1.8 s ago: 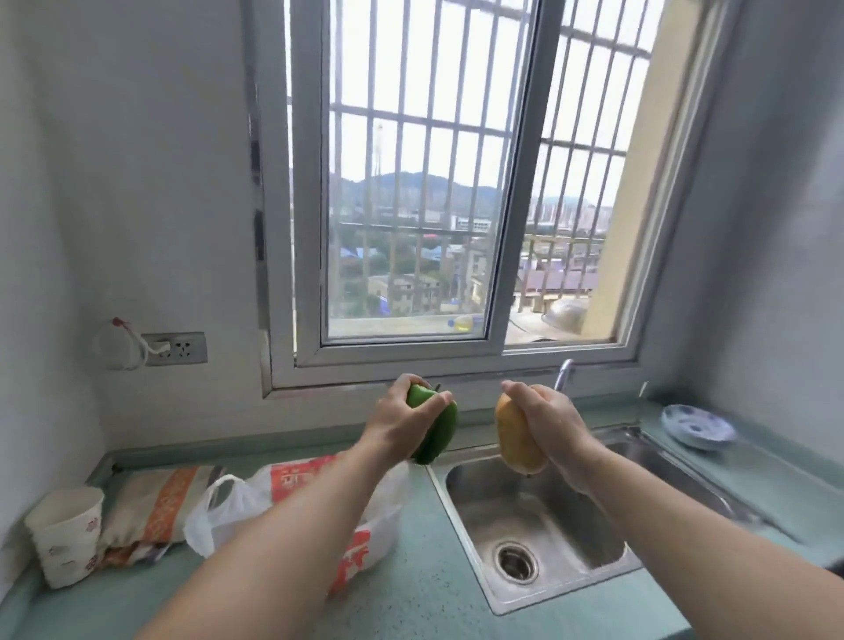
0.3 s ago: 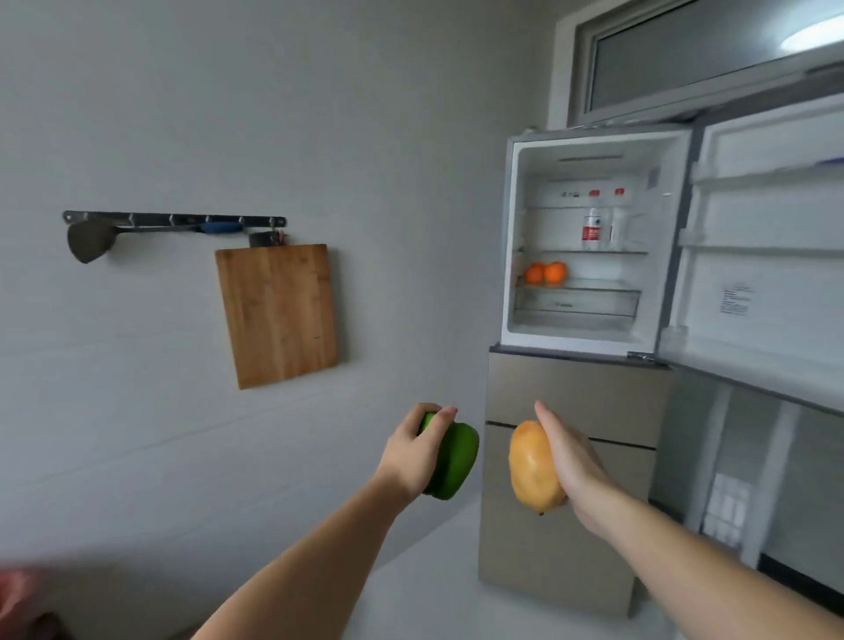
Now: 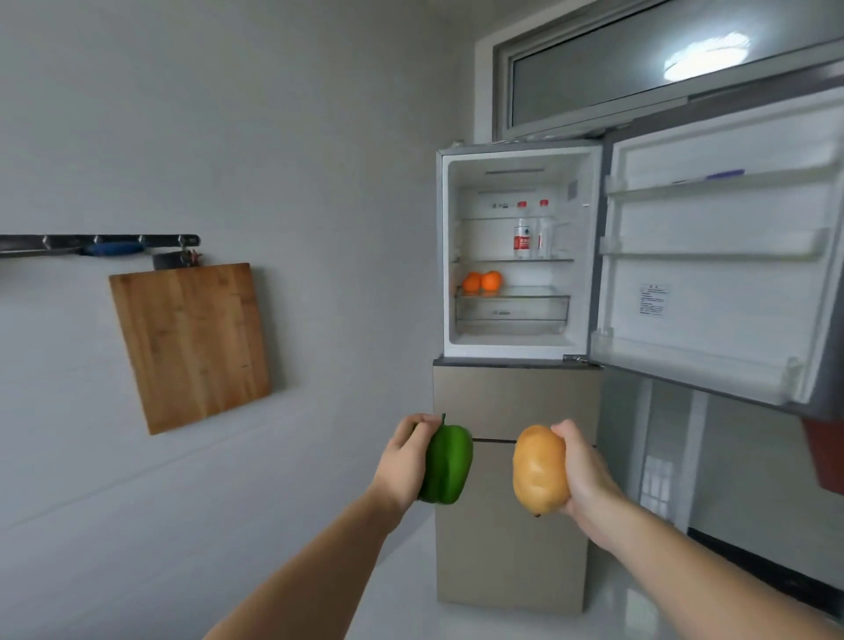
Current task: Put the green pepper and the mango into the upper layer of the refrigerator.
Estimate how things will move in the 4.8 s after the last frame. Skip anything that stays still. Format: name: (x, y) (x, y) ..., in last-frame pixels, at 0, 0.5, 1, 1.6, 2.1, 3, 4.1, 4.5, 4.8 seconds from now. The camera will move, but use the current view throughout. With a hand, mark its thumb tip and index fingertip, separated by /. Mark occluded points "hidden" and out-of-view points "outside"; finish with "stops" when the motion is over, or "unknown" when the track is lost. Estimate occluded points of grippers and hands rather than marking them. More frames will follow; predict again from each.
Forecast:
green bell pepper: (444, 463) (392, 403) (421, 382) (474, 330) (483, 304) (495, 268) (483, 247) (473, 248) (474, 248)
yellow mango: (541, 470) (482, 409) (490, 381) (525, 332) (526, 310) (525, 272) (495, 249) (487, 250) (487, 249)
left hand: (434, 418)/(444, 423) (404, 370)/(406, 379) (418, 355)/(424, 362) (468, 308)/(471, 313) (484, 296)/(480, 296) (499, 261)/(491, 255) (486, 243)/(477, 237) (468, 242)/(468, 240) (466, 244)/(470, 235)
right hand: (550, 428)/(538, 444) (476, 363)/(487, 376) (482, 342)/(495, 357) (522, 318)/(527, 319) (522, 300)/(531, 300) (522, 263)/(527, 265) (492, 251)/(496, 244) (485, 253)/(489, 245) (483, 255)/(488, 241)

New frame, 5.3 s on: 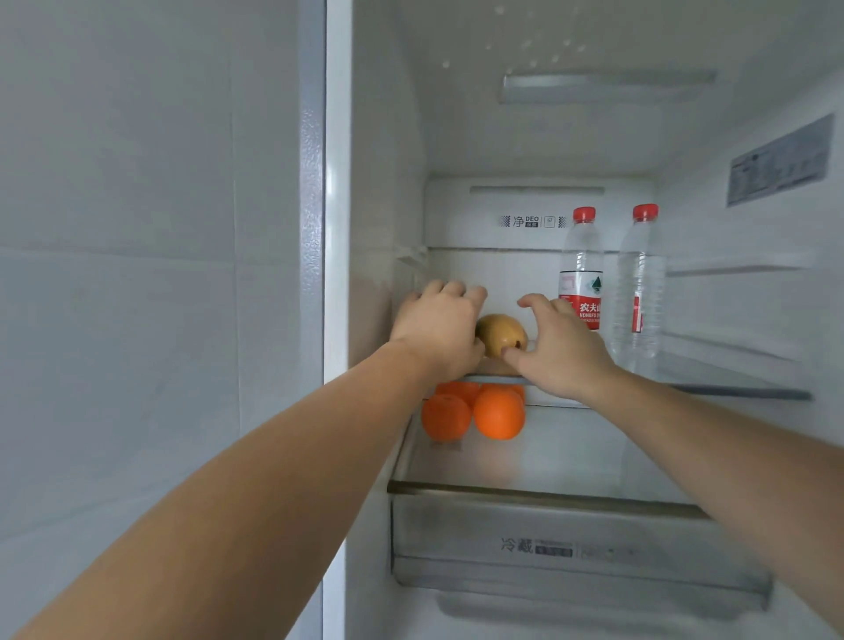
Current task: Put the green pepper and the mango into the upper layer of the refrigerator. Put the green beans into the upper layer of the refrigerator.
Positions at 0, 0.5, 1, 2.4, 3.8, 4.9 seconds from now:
green bell pepper: (461, 338) (450, 359) stops
left hand: (476, 334)/(477, 290) (517, 422)/(503, 371) outside unknown
right hand: (503, 348)/(517, 297) (613, 436)/(618, 364) outside unknown

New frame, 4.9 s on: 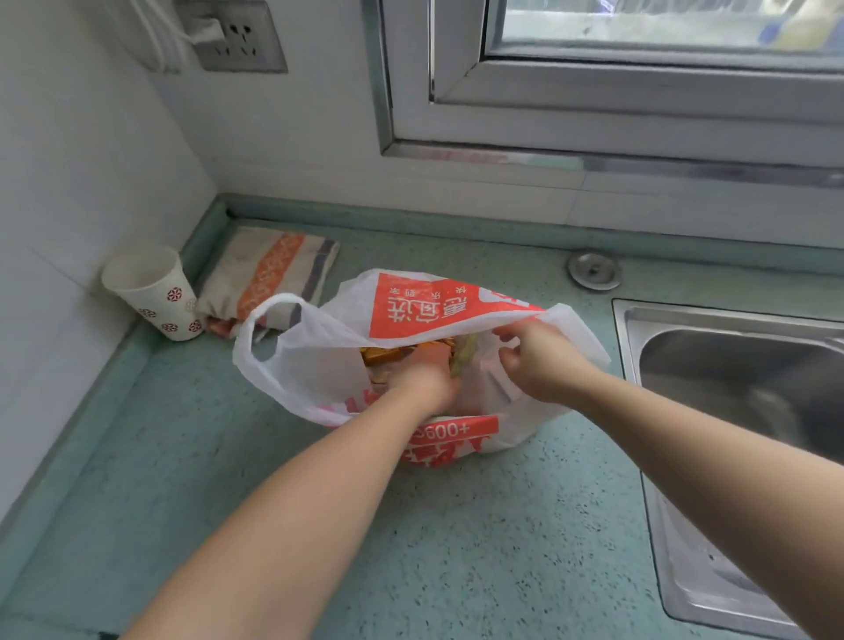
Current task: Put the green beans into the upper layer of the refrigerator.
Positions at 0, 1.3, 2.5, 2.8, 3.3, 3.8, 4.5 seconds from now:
green bean pod: (464, 352) (379, 332) hidden hidden hidden hidden hidden
left hand: (459, 371)/(450, 362) (361, 342)/(369, 333) unknown
right hand: (507, 343)/(496, 331) (453, 343)/(444, 339) unknown

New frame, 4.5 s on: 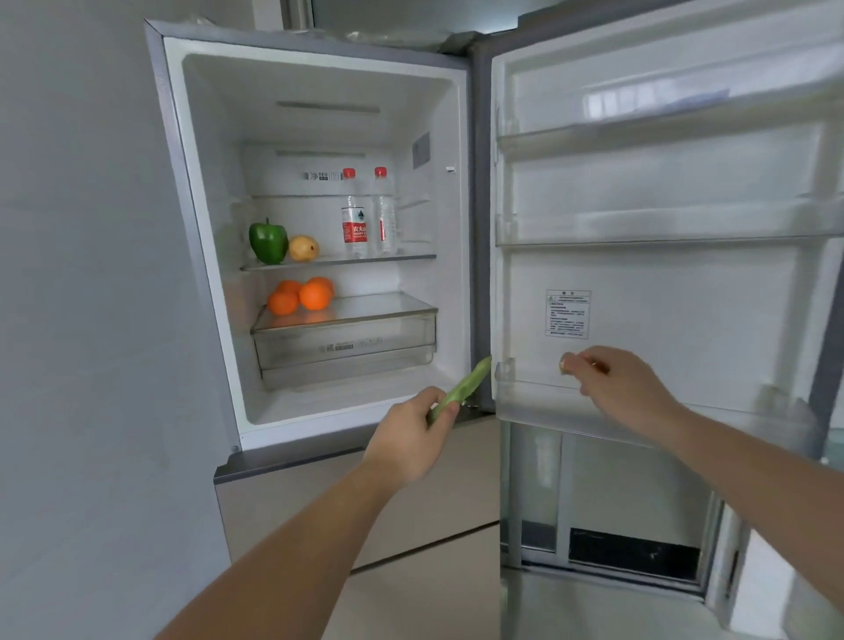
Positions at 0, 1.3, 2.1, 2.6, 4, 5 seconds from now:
green bean pod: (460, 389) (455, 338) (369, 233) (381, 221) (372, 251) (345, 250)
orange-wrapped candy: (570, 364) (535, 406) stops
left hand: (452, 400)/(451, 414) (450, 345)/(449, 353) (336, 243)/(343, 233) (365, 236)/(358, 236) (353, 251)/(358, 251) (394, 292)/(403, 279)
right hand: (569, 355)/(564, 379) (479, 332)/(473, 326) (403, 229)/(402, 231) (409, 216)/(408, 219) (395, 245)/(388, 251) (426, 287)/(431, 278)

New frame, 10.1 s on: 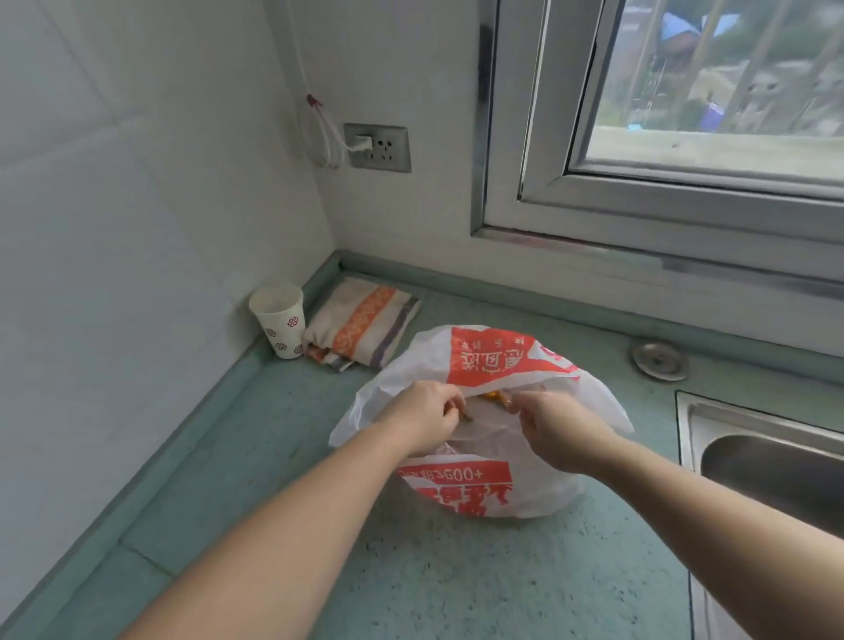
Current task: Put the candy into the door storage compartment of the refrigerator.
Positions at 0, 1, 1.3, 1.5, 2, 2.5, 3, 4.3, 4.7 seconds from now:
pale gold-wrapped candy: hidden hidden (428, 395) (425, 395) (430, 359) (435, 312) (494, 284) hidden hidden
small gold-wrapped candy: hidden (445, 395) (454, 399) (459, 398) (480, 353) (517, 336) (567, 278) hidden hidden
left hand: (454, 404)/(466, 404) (424, 405)/(437, 398) (430, 408)/(436, 396) (431, 402)/(435, 397) (460, 346)/(458, 357) (449, 304)/(456, 317) (492, 273)/(501, 296) unknown
right hand: (528, 404)/(506, 403) (444, 398)/(445, 400) (447, 398)/(446, 381) (448, 396)/(446, 386) (483, 350)/(494, 371) (518, 334)/(522, 372) (568, 275)/(564, 332) unknown

